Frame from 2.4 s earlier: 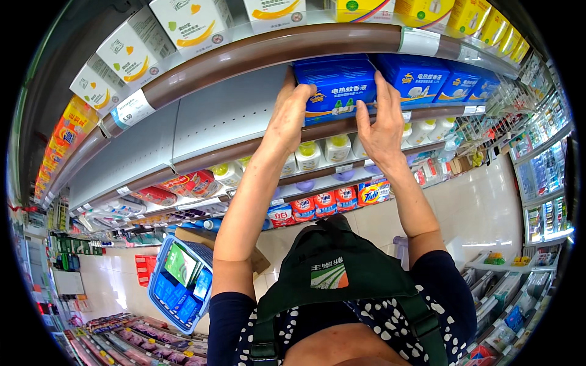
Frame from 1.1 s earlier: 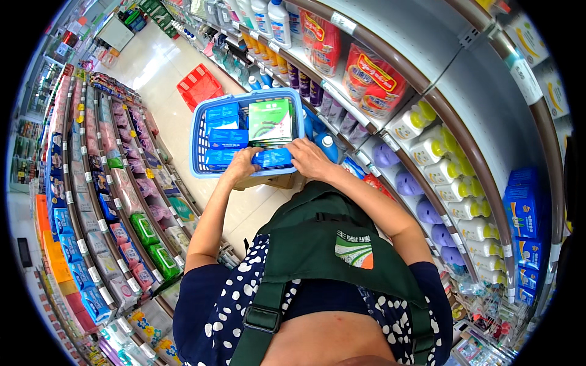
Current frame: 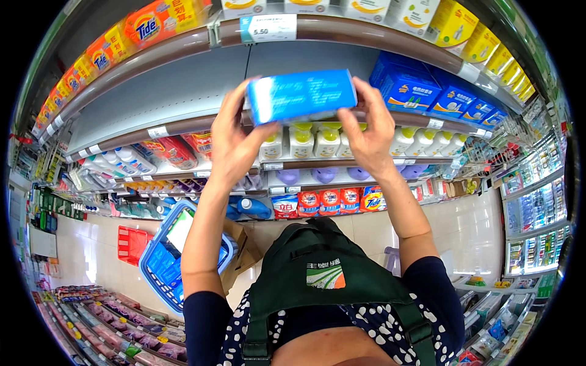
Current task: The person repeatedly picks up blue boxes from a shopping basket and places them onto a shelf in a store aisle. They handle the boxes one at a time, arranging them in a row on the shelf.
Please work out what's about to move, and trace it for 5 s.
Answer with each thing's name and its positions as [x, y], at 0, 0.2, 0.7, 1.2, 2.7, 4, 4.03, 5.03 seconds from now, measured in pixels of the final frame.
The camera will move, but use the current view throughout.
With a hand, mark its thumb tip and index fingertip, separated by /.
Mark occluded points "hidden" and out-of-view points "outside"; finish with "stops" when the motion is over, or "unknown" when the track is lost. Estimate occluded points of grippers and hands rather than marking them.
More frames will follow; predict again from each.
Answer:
blue mosquito repellent box: [302, 96] [327, 67] [327, 62] [331, 64] [331, 64] hidden hidden hidden
blue mosquito repellent box: [170, 270] [170, 270] [170, 270] [170, 270] [330, 98] [342, 84] stops
left hand: [272, 127]/[256, 85] [301, 73]/[290, 48] [307, 70]/[288, 45] [193, 240]/[176, 231] [295, 120]/[280, 77] [328, 88]/[316, 55] [327, 88]/[315, 56] [194, 231]/[173, 225]
right hand: [337, 110]/[352, 79] [356, 69]/[364, 51] [344, 72]/[357, 44] [227, 225]/[213, 215] [351, 119]/[367, 82] [344, 91]/[327, 47] [344, 91]/[327, 47] [234, 221]/[217, 205]

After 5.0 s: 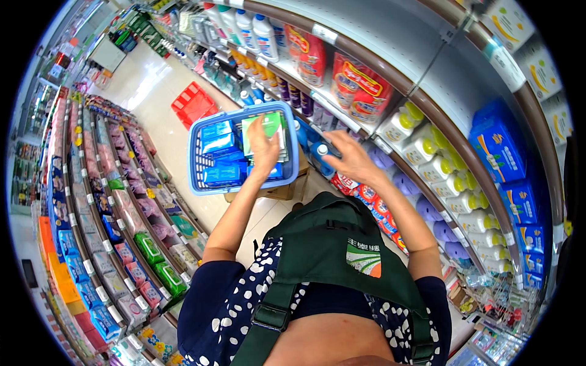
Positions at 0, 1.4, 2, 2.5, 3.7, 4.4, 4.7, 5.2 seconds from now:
blue mosquito repellent box: [223, 174] [462, 82] [458, 84] [458, 84] [458, 84] [458, 84] hidden hidden
blue mosquito repellent box: hidden hidden [233, 162] [229, 173] [333, 100] [460, 91] [463, 81] [459, 88]
left hand: [277, 135]/[264, 115] [443, 74]/[446, 37] [406, 98]/[406, 64] [218, 158]/[214, 141] [303, 132]/[299, 77] [426, 92]/[432, 69] [434, 78]/[437, 59] [437, 81]/[438, 68]
right hand: [326, 159]/[324, 134] [472, 115]/[495, 96] [440, 118]/[461, 99] [266, 163]/[257, 150] [339, 142]/[370, 103] [458, 117]/[490, 111] [466, 99]/[499, 96] [460, 102]/[497, 110]

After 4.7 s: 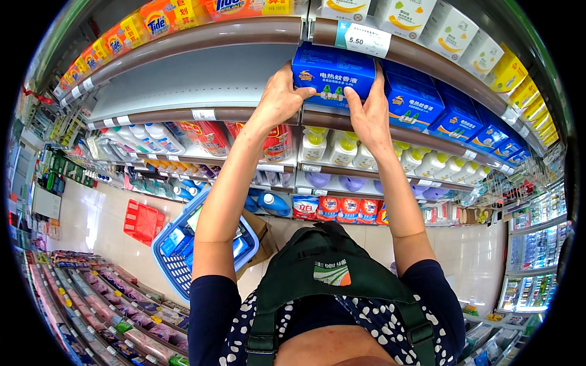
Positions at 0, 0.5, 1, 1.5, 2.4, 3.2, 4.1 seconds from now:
blue mosquito repellent box: hidden hidden [197, 263] [210, 266] [184, 216] [254, 80] [269, 64]
left hand: [311, 90]/[305, 71] [315, 91]/[310, 77] [311, 102]/[287, 73] [201, 269]/[194, 259] [181, 232]/[164, 201] [237, 83]/[225, 60] [202, 260]/[197, 252]
right hand: [349, 87]/[376, 60] [346, 93]/[383, 73] [338, 134]/[380, 102] [254, 246]/[238, 236] [221, 226]/[209, 192] [274, 97]/[288, 57] [239, 262]/[232, 256]

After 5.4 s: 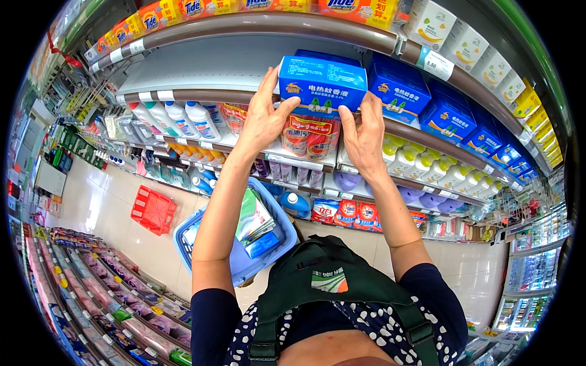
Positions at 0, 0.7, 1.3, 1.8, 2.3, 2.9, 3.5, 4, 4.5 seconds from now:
blue mosquito repellent box: [322, 85] [328, 70] [328, 69] [329, 72] stops
blue mosquito repellent box: [263, 244] [263, 244] [263, 244] [263, 244] [263, 244] [268, 245] [239, 215] [234, 72] [255, 59]
left hand: [294, 101]/[283, 68] [307, 74]/[304, 62] [306, 76]/[302, 62] [305, 79]/[302, 66] [250, 186]/[247, 185] [261, 256]/[259, 242] [219, 228]/[207, 198] [212, 90]/[198, 58] [237, 67]/[229, 44]
right hand: [341, 108]/[359, 84] [344, 83]/[366, 62] [338, 83]/[367, 59] [336, 82]/[364, 66] [280, 202]/[271, 187] [280, 239]/[271, 232] [258, 203]/[251, 191] [264, 89]/[274, 55] [265, 70]/[273, 44]

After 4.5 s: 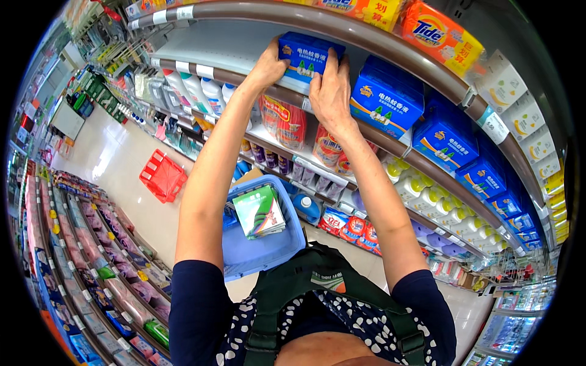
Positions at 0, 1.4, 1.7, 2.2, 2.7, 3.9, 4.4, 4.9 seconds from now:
blue mosquito repellent box: [228, 217] [214, 215] [244, 141] [295, 62] [303, 60] [279, 67] stops
blue mosquito repellent box: [217, 227] [217, 227] [217, 227] [217, 227] [217, 227] [227, 221] [209, 209] [205, 108]
left hand: [287, 61]/[283, 36] [208, 225]/[204, 200] [246, 148]/[224, 101] [292, 65]/[281, 33] [303, 64]/[297, 43] [220, 232]/[216, 217] [190, 205]/[183, 181] [199, 124]/[196, 88]
right hand: [319, 74]/[334, 50] [229, 226]/[225, 202] [279, 157]/[289, 124] [316, 76]/[346, 50] [320, 68]/[352, 52] [234, 231]/[225, 221] [223, 210]/[225, 187] [234, 126]/[225, 89]

